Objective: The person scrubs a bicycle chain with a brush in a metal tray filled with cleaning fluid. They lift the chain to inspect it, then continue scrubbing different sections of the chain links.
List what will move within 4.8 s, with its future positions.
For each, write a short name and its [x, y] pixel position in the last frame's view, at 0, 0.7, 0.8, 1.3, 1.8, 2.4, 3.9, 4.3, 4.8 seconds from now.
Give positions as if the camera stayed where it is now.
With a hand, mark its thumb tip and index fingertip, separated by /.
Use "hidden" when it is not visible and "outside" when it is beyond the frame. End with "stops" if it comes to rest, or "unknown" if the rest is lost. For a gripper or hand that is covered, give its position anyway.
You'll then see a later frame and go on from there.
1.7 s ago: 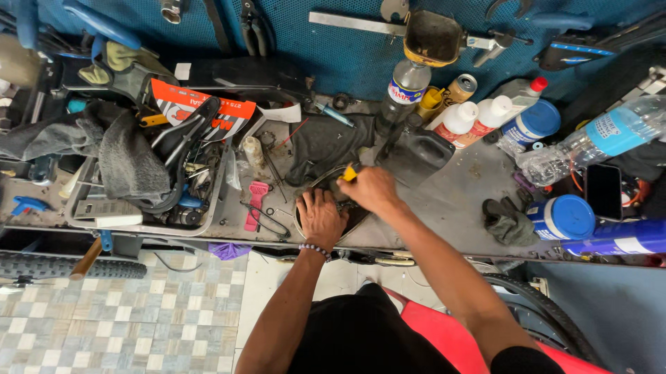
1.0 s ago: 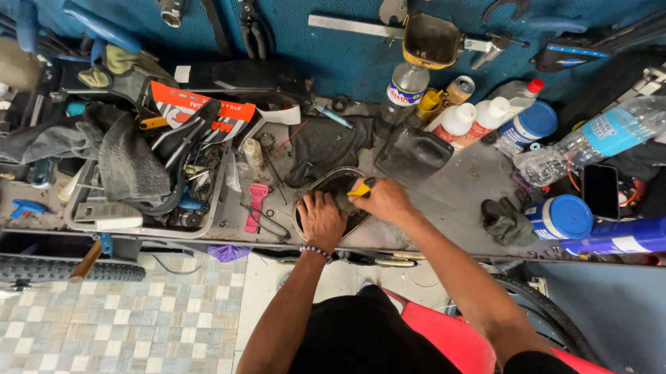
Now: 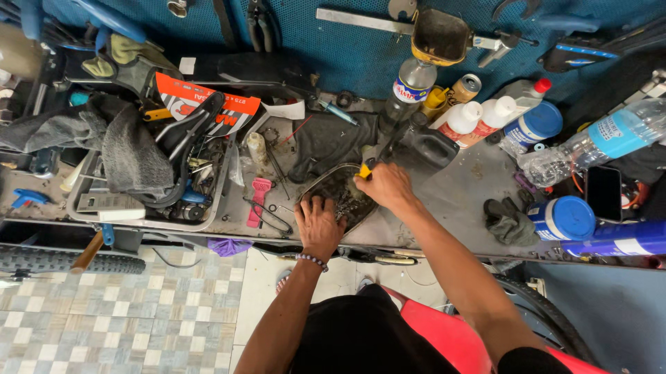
yellow-handled paint brush: [365, 171] [349, 192] [353, 193] [370, 170] [388, 171] [356, 181] [389, 166] [387, 169] [375, 172]
bicycle chain: [341, 201] [339, 209] [341, 206] [345, 201] [353, 200] [341, 204] [356, 201] [346, 211] [341, 207]
left hand: [344, 219]/[330, 202] [345, 219]/[330, 206] [344, 219]/[331, 204] [343, 221]/[328, 204] [361, 208]/[348, 176] [353, 216]/[332, 197] [359, 212]/[358, 189] [340, 197]/[350, 183] [340, 222]/[327, 185]
right hand: [355, 180]/[366, 175] [346, 199]/[347, 190] [349, 198]/[351, 191] [362, 179]/[368, 173] [378, 178]/[382, 172] [345, 187]/[352, 181] [374, 174]/[382, 168] [375, 176]/[382, 172] [364, 179]/[370, 174]

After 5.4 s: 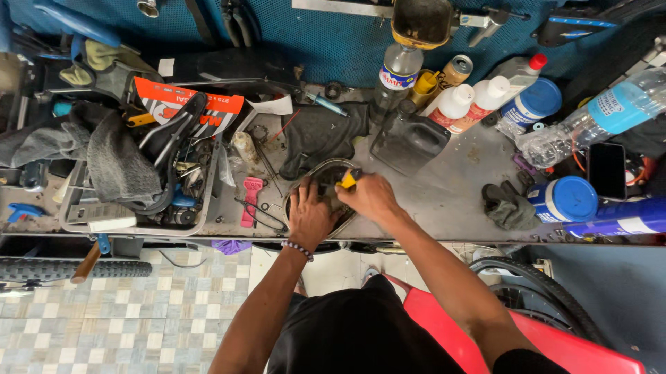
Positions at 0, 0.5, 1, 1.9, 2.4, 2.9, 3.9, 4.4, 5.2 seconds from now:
yellow-handled paint brush: [348, 181] [350, 182] [345, 188] [348, 189] [345, 184] [316, 185] [329, 203] [327, 191] [329, 186]
bicycle chain: [333, 204] [322, 212] stops
left hand: [339, 215]/[325, 202] [324, 229]/[304, 206] [320, 227]/[304, 201] [318, 227]/[312, 217] [309, 222]/[293, 208] [320, 227]/[294, 200] [313, 222]/[304, 204] [306, 222]/[298, 214] [307, 216]/[304, 210]
right hand: [337, 189]/[346, 182] [341, 193]/[358, 194] [336, 199]/[345, 196] [339, 201]/[360, 208] [337, 192]/[347, 187] [309, 193]/[315, 185] [321, 212]/[327, 202] [321, 201]/[327, 192] [324, 198]/[331, 190]

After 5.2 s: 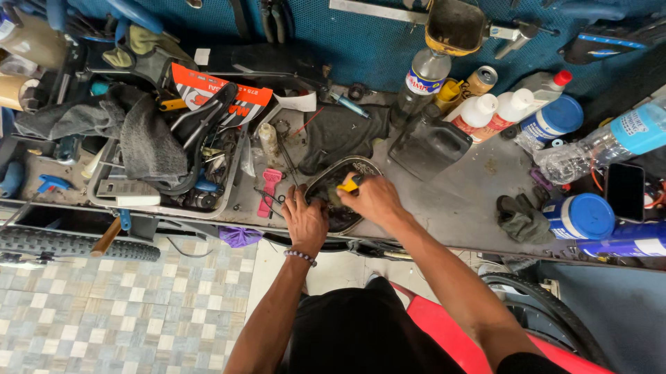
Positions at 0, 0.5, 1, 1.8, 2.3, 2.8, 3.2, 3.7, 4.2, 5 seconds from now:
yellow-handled paint brush: [349, 184] [346, 204] [343, 196] [404, 169] [412, 174] [408, 175] [373, 190] [370, 209] stops
bicycle chain: [334, 209] [330, 205] [331, 208] [357, 197] [357, 185] [349, 186] [333, 167] [350, 142] [348, 126] [348, 131]
left hand: [324, 212]/[321, 206] [324, 212]/[322, 205] [323, 212]/[322, 203] [349, 224]/[352, 190] [350, 208]/[349, 203] [346, 193]/[344, 184] [332, 150]/[331, 141] [341, 120]/[339, 115] [330, 96]/[327, 85] [340, 109]/[340, 112]
right hand: [342, 195]/[349, 188] [341, 209]/[343, 200] [340, 201]/[341, 192] [390, 174]/[396, 168] [396, 178]/[401, 173] [393, 179]/[399, 174] [385, 203]/[368, 184] [361, 164]/[368, 121] [357, 160]/[358, 151] [361, 145]/[364, 127]

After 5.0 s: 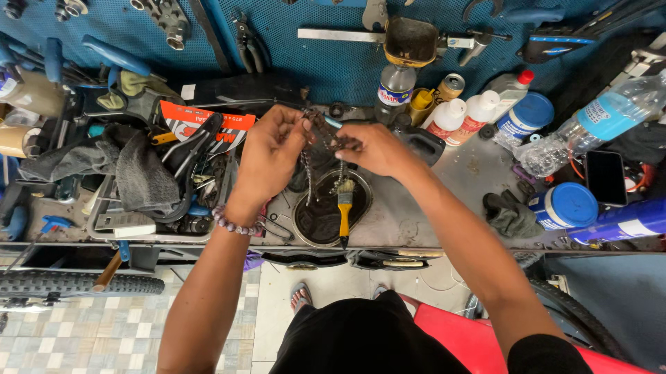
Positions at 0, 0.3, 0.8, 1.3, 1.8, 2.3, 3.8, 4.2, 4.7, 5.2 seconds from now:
bicycle chain: [319, 143] [319, 165] [323, 177] [322, 180] [324, 176] [324, 174] [326, 181] stops
left hand: [306, 125]/[307, 127] [315, 142]/[313, 127] [314, 154]/[311, 148] [307, 160]/[307, 160] [330, 201]/[334, 191] [328, 190]/[339, 187] [315, 156]/[322, 152] [319, 160]/[320, 145] [323, 165]/[331, 158] [325, 161]/[328, 154]
right hand: [336, 156]/[337, 140] [334, 163]/[332, 156] [328, 186]/[329, 176] [319, 184]/[326, 177] [316, 160]/[321, 158] [320, 153]/[326, 151] [331, 206]/[337, 202] [329, 202]/[337, 198] [341, 201]/[339, 190] [361, 230]/[348, 216]

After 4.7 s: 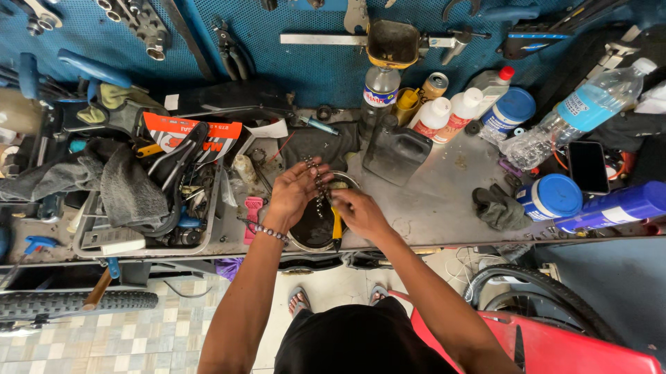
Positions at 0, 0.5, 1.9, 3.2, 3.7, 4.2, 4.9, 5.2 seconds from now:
yellow-handled paint brush: [337, 219] [345, 213] [353, 207] [346, 206] [339, 208] [354, 206] [342, 201] [346, 211]
bicycle chain: [318, 187] [319, 185] [321, 197] [319, 200] [317, 202] [321, 194] [323, 209] [325, 216]
left hand: [313, 168]/[321, 161] [314, 165]/[317, 157] [314, 169]/[322, 172] [313, 165]/[324, 169] [308, 163]/[318, 166] [315, 187]/[316, 173] [309, 170]/[324, 172] [315, 186]/[324, 180]
right hand: [334, 204]/[331, 192] [355, 231]/[342, 218] [347, 212]/[343, 198] [337, 205]/[343, 195] [332, 214]/[333, 197] [348, 212]/[352, 200] [333, 202]/[338, 189] [338, 214]/[343, 201]

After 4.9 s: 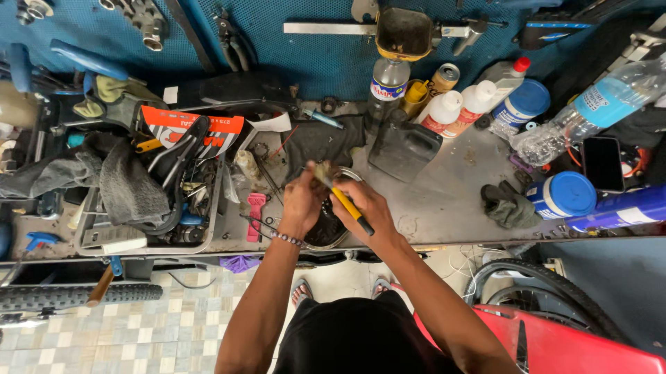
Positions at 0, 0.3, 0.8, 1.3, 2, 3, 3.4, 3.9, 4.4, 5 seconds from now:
yellow-handled paint brush: [344, 201] [349, 211] [352, 211] [349, 204] [354, 202] [358, 186] [348, 199] [334, 177] [343, 180] [340, 191]
bicycle chain: [325, 206] [327, 212] [320, 184] [324, 200] [326, 187] [320, 181] [316, 179] [322, 178] [328, 175] [327, 176]
left hand: [310, 165]/[325, 167] [317, 182]/[326, 175] [301, 169]/[320, 170] [313, 175]/[321, 173] [308, 166]/[318, 170] [298, 155]/[316, 159] [299, 156]/[312, 157] [318, 164]/[324, 163] [316, 164]/[324, 169] [314, 167]/[328, 167]
right hand: [335, 201]/[341, 187] [341, 212]/[345, 200] [341, 212]/[345, 200] [341, 205]/[344, 192] [347, 205]/[347, 191] [345, 190]/[347, 172] [335, 200]/[337, 184] [324, 182]/[335, 172] [335, 181]/[342, 174] [332, 191]/[341, 187]

